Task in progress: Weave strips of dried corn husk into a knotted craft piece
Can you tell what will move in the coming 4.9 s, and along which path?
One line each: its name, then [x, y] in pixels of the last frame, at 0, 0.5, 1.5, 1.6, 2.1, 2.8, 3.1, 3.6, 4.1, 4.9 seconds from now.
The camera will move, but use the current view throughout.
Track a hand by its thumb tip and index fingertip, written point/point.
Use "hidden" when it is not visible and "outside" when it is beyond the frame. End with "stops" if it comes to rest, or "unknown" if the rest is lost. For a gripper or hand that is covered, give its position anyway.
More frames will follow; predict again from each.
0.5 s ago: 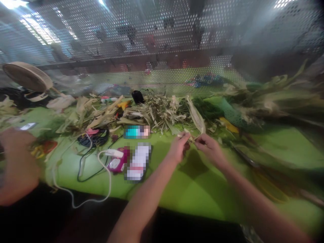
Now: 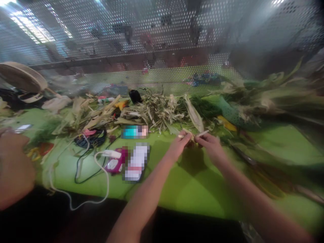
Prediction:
left hand: [192, 134]/[192, 138] [193, 135]/[190, 140] [196, 137]/[193, 139] [196, 137]/[194, 140] [193, 135]/[192, 138] [200, 142]/[199, 145] [202, 144]/[199, 146] [192, 135]/[191, 140] [192, 134]/[191, 139] [191, 134]/[186, 140]

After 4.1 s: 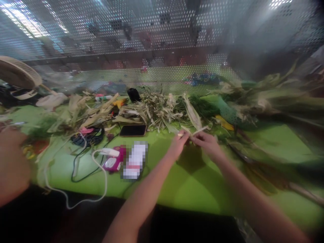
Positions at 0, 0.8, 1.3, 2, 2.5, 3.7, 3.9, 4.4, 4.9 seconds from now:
left hand: [191, 133]/[189, 137] [190, 132]/[185, 139] [192, 136]/[189, 140] [188, 131]/[193, 141] [195, 138]/[192, 142] [195, 138]/[193, 142] [189, 133]/[187, 138] [190, 140]/[190, 141] [193, 139]/[191, 140]
right hand: [192, 136]/[195, 140] [192, 138]/[194, 140] [194, 134]/[195, 136] [196, 135]/[197, 136] [195, 134]/[197, 135] [196, 131]/[197, 134] [194, 134]/[196, 138] [190, 141]/[189, 141] [198, 137]/[194, 138]

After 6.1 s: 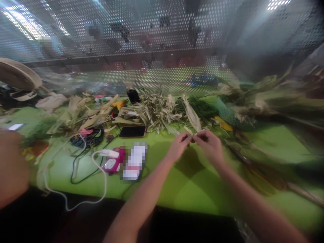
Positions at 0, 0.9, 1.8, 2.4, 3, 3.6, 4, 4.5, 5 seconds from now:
left hand: [194, 137]/[193, 140] [189, 134]/[186, 140] [196, 144]/[195, 145] [195, 141]/[194, 142] [194, 141]/[192, 143] [194, 144]/[190, 146] [193, 145]/[192, 147] [195, 147]/[194, 148] [196, 146]/[194, 148]

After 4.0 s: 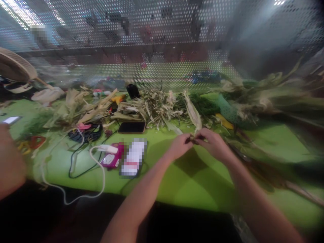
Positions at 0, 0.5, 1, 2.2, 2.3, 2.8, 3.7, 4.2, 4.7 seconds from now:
left hand: [193, 143]/[192, 144] [195, 144]/[194, 145] [196, 143]/[194, 145] [195, 137]/[192, 140] [192, 134]/[191, 137] [192, 133]/[191, 138] [197, 139]/[197, 140] [199, 145]/[199, 144] [195, 136]/[194, 139]
right hand: [197, 139]/[196, 141] [193, 139]/[196, 140] [195, 139]/[194, 138] [195, 138]/[190, 133] [196, 135]/[195, 133] [194, 137]/[195, 139] [196, 134]/[198, 135] [195, 135]/[195, 135] [199, 131]/[199, 129]

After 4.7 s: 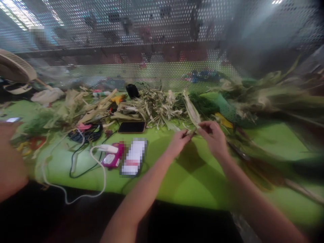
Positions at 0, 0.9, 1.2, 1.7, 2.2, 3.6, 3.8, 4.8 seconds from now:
left hand: [195, 135]/[193, 138] [191, 130]/[193, 133] [190, 130]/[190, 134] [186, 129]/[186, 134] [195, 133]/[192, 140] [188, 129]/[185, 133] [188, 129]/[186, 133] [195, 136]/[194, 136]
right hand: [198, 130]/[199, 128] [192, 136]/[192, 138] [192, 137]/[191, 140] [192, 139]/[192, 141] [195, 132]/[196, 134] [196, 134]/[197, 138] [197, 134]/[198, 138] [198, 130]/[198, 131]

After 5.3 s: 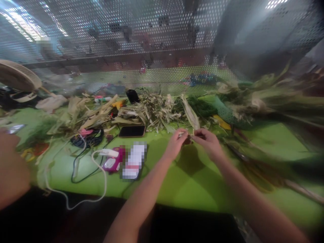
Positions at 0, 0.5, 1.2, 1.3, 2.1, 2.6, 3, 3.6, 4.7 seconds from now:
left hand: [189, 133]/[188, 135] [189, 135]/[187, 137] [189, 137]/[192, 136] [190, 137]/[192, 138] [194, 140]/[194, 142] [191, 136]/[192, 136] [188, 133]/[188, 133] [189, 134]/[189, 134] [190, 135]/[189, 136]
right hand: [191, 137]/[194, 137] [192, 137]/[195, 138] [193, 137]/[192, 135] [193, 137]/[193, 133] [195, 135]/[196, 135] [195, 133]/[198, 136] [196, 134]/[199, 133] [193, 137]/[194, 140] [190, 138]/[192, 139]

